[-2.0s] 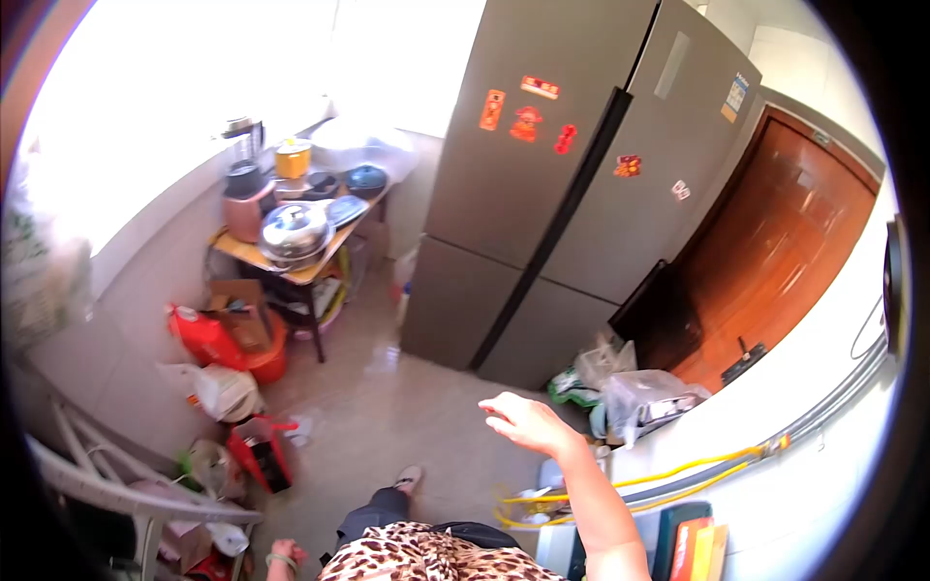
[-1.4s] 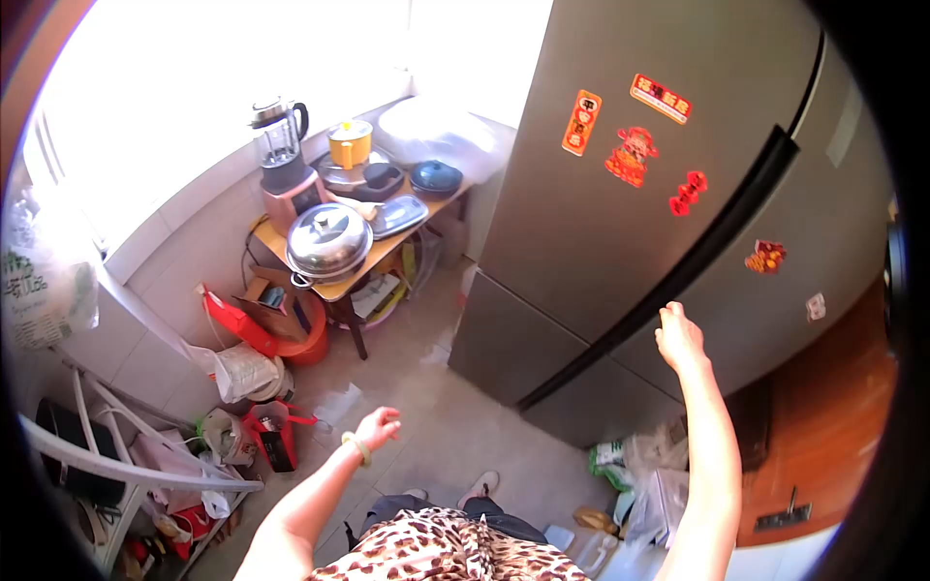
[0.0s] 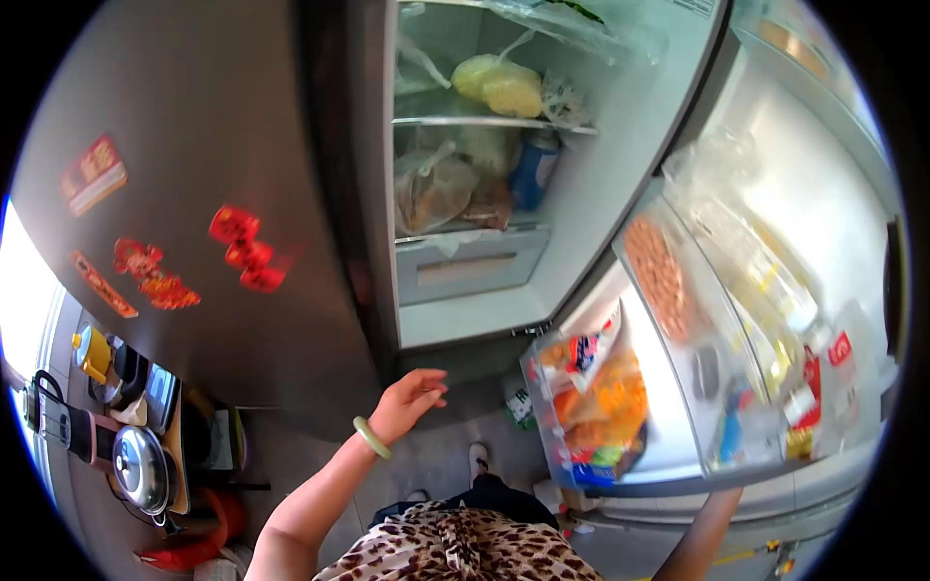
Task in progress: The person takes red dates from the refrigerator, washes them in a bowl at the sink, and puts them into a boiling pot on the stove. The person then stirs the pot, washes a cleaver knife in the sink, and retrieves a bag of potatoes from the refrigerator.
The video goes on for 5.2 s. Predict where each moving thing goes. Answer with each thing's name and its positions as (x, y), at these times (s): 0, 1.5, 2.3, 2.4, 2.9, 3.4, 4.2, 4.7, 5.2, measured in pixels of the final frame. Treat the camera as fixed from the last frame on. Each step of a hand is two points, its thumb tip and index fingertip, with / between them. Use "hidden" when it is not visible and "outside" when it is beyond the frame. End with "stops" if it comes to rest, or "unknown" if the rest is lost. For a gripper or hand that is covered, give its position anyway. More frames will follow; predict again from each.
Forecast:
grey refrigerator door with snack bins: (734, 290) (691, 224) stops
grey refrigerator door with red stickers: (196, 218) (196, 218) (196, 218) (196, 218) (220, 222) (194, 237) (162, 407) (109, 392) (109, 392)
grey plastic fridge drawer: (468, 267) (468, 290) (462, 299) stops
knotted clear bag of pinkish food: (433, 189) (433, 189) (433, 189) (433, 189) (433, 189) (433, 189) (415, 193) (443, 162) (490, 178)
clear bag of reddish-brown food: (490, 203) (490, 203) (476, 211) (476, 211) (470, 216) stops
left hand: (432, 393)/(438, 375) (465, 293)/(456, 283) (425, 343)/(424, 328) (420, 353)/(418, 334) (402, 373)/(384, 358) (408, 385)/(390, 372) (403, 531)/(375, 519) (408, 512)/(392, 505) (385, 420)/(373, 405)
right hand: (753, 443)/(748, 442) (726, 434)/(708, 441) (492, 204)/(507, 192) (489, 206)/(505, 193) (523, 253)/(517, 246) (514, 268)/(508, 254) (432, 180)/(437, 162) (465, 126)/(456, 123) (509, 155)/(480, 145)

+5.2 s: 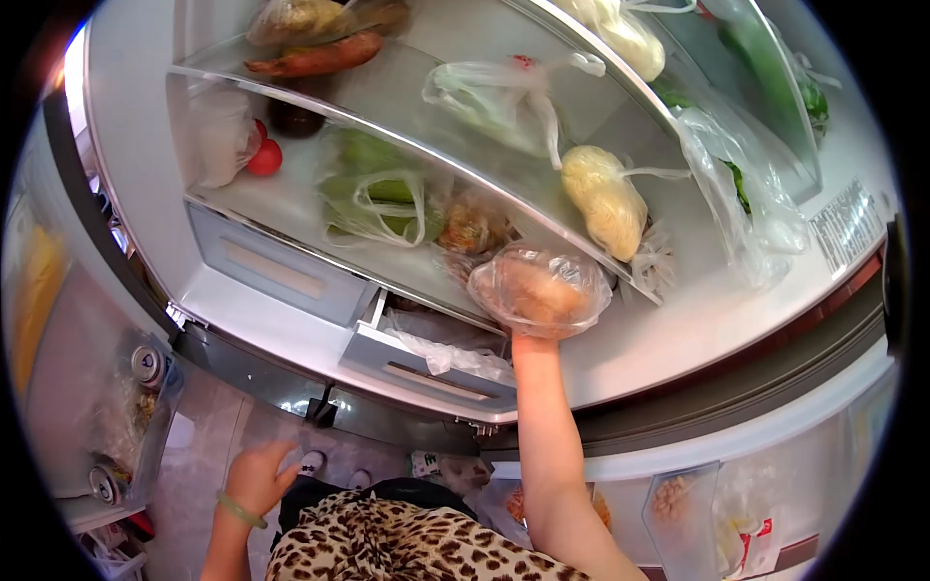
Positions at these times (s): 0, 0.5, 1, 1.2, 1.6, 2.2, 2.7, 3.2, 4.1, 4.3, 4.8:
grey plastic fridge drawer: (433, 373) (433, 373) (433, 373) (433, 373) (433, 373) (433, 373) (433, 373) (444, 368) (450, 385) stops
knotted clear bag of pinkish food: (541, 289) (531, 302) (534, 297) (522, 284) (443, 227) (409, 221) stops
clear bag of green gourds: (378, 196) (378, 196) (369, 188) (340, 181) (313, 173) (323, 174) stops
white plastic bag of dates: (448, 353) (448, 353) (448, 353) (448, 353) (448, 353) (448, 353) (448, 353) (448, 353) (457, 377) (468, 371) (465, 336)
left hand: (297, 470)/(291, 447) (394, 260)/(428, 231) (418, 230)/(441, 221) (383, 217)/(404, 212) (344, 206)/(368, 199) (374, 236)/(387, 191) (429, 385)/(448, 354) (419, 370)/(418, 352) (431, 384)/(439, 354) (450, 375)/(458, 349) (428, 271)/(431, 280)
right hand: (571, 273)/(549, 244) (565, 291)/(541, 263) (564, 278)/(545, 256) (540, 266)/(517, 247) (487, 186)/(463, 181) (485, 212)/(483, 197) (488, 397)/(486, 378) (466, 384)/(472, 367) (499, 397)/(504, 378) (513, 375)/(514, 370) (562, 367)/(555, 363)

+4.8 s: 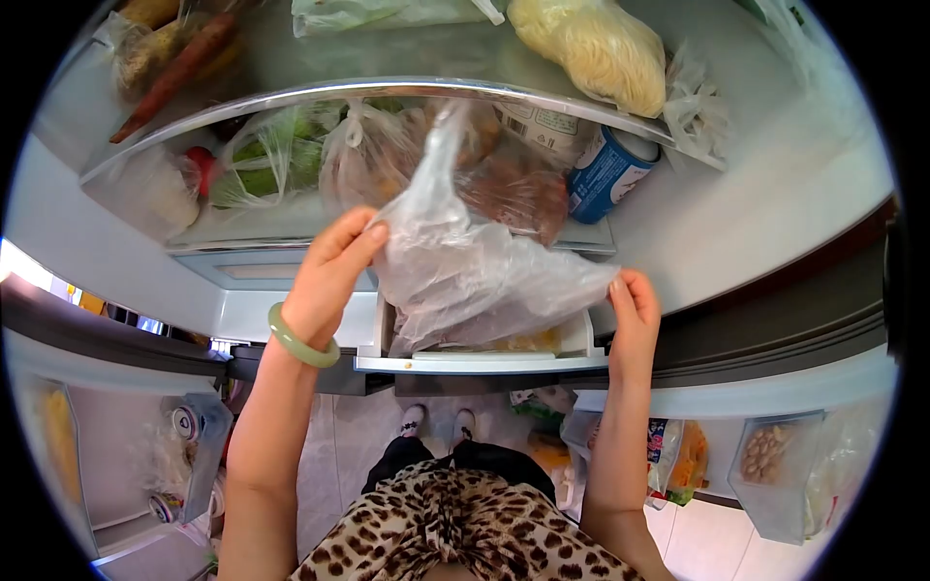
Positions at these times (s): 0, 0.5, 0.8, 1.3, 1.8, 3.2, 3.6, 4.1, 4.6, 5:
white plastic bag of dates: (480, 276) (429, 329) (430, 367) (420, 365) (432, 366) (451, 340) (440, 348) (424, 355) (449, 351) (459, 353)
handful of red dates: hidden hidden hidden hidden hidden hidden (468, 321) (480, 330) (507, 352) (535, 358)
left hand: (384, 229)/(397, 234) (332, 325)/(317, 340) (328, 399)/(307, 404) (258, 486)/(251, 488) (277, 479)/(245, 480) (255, 408)/(250, 403) (288, 417)/(262, 412) (311, 397)/(271, 394) (331, 386)/(286, 385) (376, 403)/(337, 400)
right hand: (615, 282)/(606, 276) (510, 338)/(506, 294) (504, 391)/(486, 338) (460, 314)/(449, 293) (435, 335)/(426, 326) (412, 342)/(408, 329) (438, 287)/(431, 291) (490, 289)/(455, 299) (543, 321)/(501, 304) (575, 330)/(537, 311)

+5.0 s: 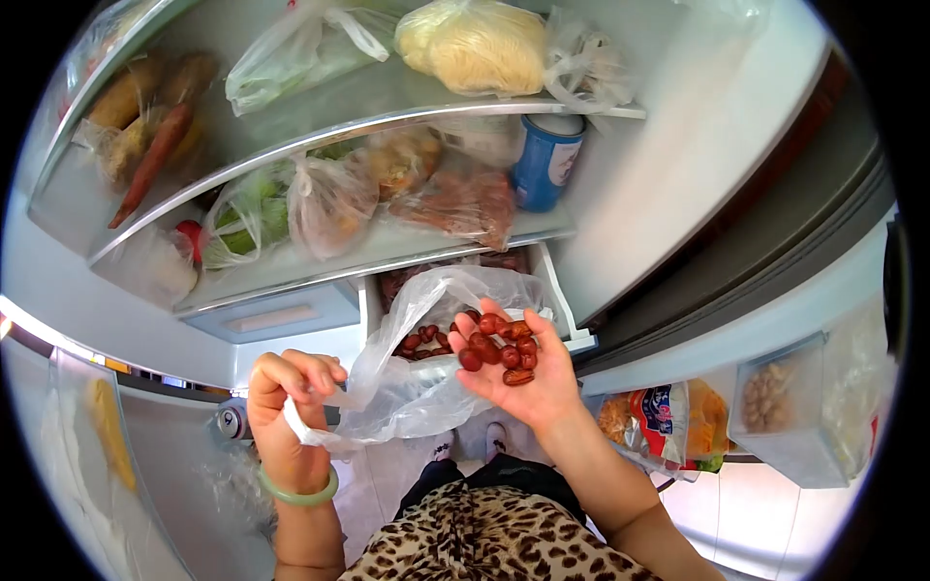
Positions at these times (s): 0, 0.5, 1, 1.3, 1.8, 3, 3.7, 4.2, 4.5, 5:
grey plastic fridge drawer: (468, 341) (468, 341) (468, 341) (468, 341) (468, 341) (468, 341) (468, 354) (457, 289) stops
white plastic bag of dates: (424, 353) (392, 361) stops
handful of red dates: (498, 346) (532, 317) (448, 394) (436, 431) (435, 444) (442, 422) (442, 431) (447, 464) (449, 480) (378, 554)
left hand: (325, 390)/(299, 393) (380, 356)/(418, 304) (420, 354)/(448, 342) (412, 400)/(441, 383) (410, 411)/(439, 392) (414, 389)/(443, 368) (414, 398)/(446, 388) (419, 432)/(454, 427) (415, 452)/(445, 442) (338, 531)/(360, 523)
right hand: (532, 312)/(490, 302) (575, 277)/(527, 249) (506, 357)/(480, 342) (436, 334)/(434, 331) (402, 328)/(398, 323) (457, 358)/(447, 341) (497, 395)/(498, 393) (478, 287)/(482, 291) (474, 275)/(475, 282) (381, 509)/(372, 498)

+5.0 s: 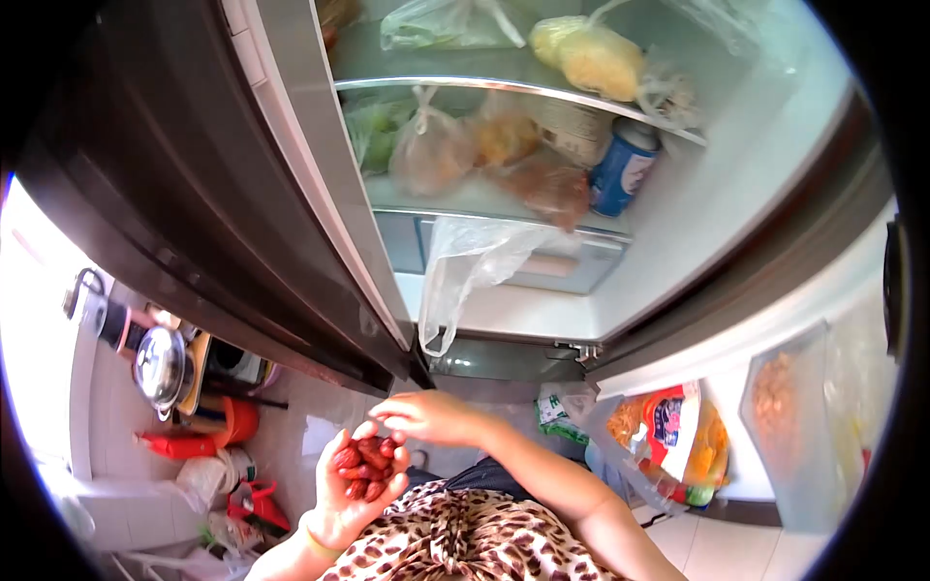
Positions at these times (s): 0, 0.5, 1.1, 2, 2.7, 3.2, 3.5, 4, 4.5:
grey refrigerator door with snack bins: (777, 399) (777, 399) (777, 399) (766, 457) hidden hidden hidden hidden hidden
grey refrigerator door with red stickers: (203, 211) (218, 220) (242, 202) (242, 202) hidden hidden hidden hidden hidden
handful of red dates: (366, 466) (266, 452) (252, 478) outside hidden hidden hidden hidden hidden
left hand: (337, 430)/(364, 427) (246, 422)/(258, 419) (234, 455)/(246, 450) (190, 577)/(188, 571) unknown
right hand: (386, 426)/(379, 417) (334, 385)/(339, 383) (396, 426)/(401, 410) (589, 539)/(610, 524) (242, 580)/(243, 575) outside unknown

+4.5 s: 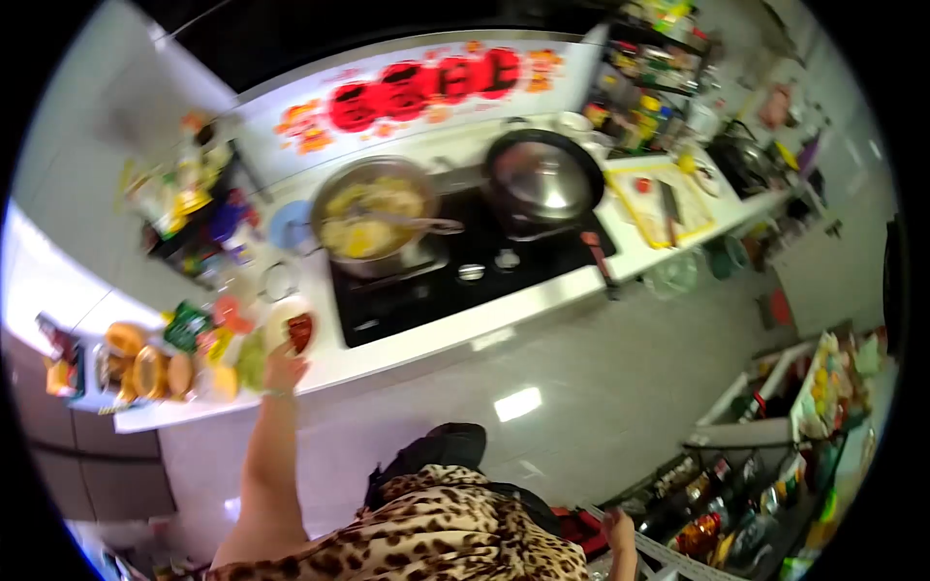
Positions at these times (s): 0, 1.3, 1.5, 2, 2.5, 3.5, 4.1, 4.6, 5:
handful of red dates: (298, 331) (750, 190) (753, 197) (761, 178) (752, 163) (738, 152) (747, 160) stops
small cream bowl: (289, 328) (741, 185) (745, 193) (754, 176) (748, 164) (737, 156) (744, 163) stops
left hand: (281, 346)/(285, 342) (750, 197)/(745, 196) (755, 200)/(747, 198) (765, 178)/(756, 177) (760, 163)/(750, 163) (747, 155)/(737, 155) (753, 160)/(743, 160) stops
right hand: (605, 517)/(605, 512) (772, 346)/(771, 346) (786, 310)/(783, 308) (793, 293)/(789, 294) (757, 151)/(753, 151) (733, 124)/(729, 126) stops

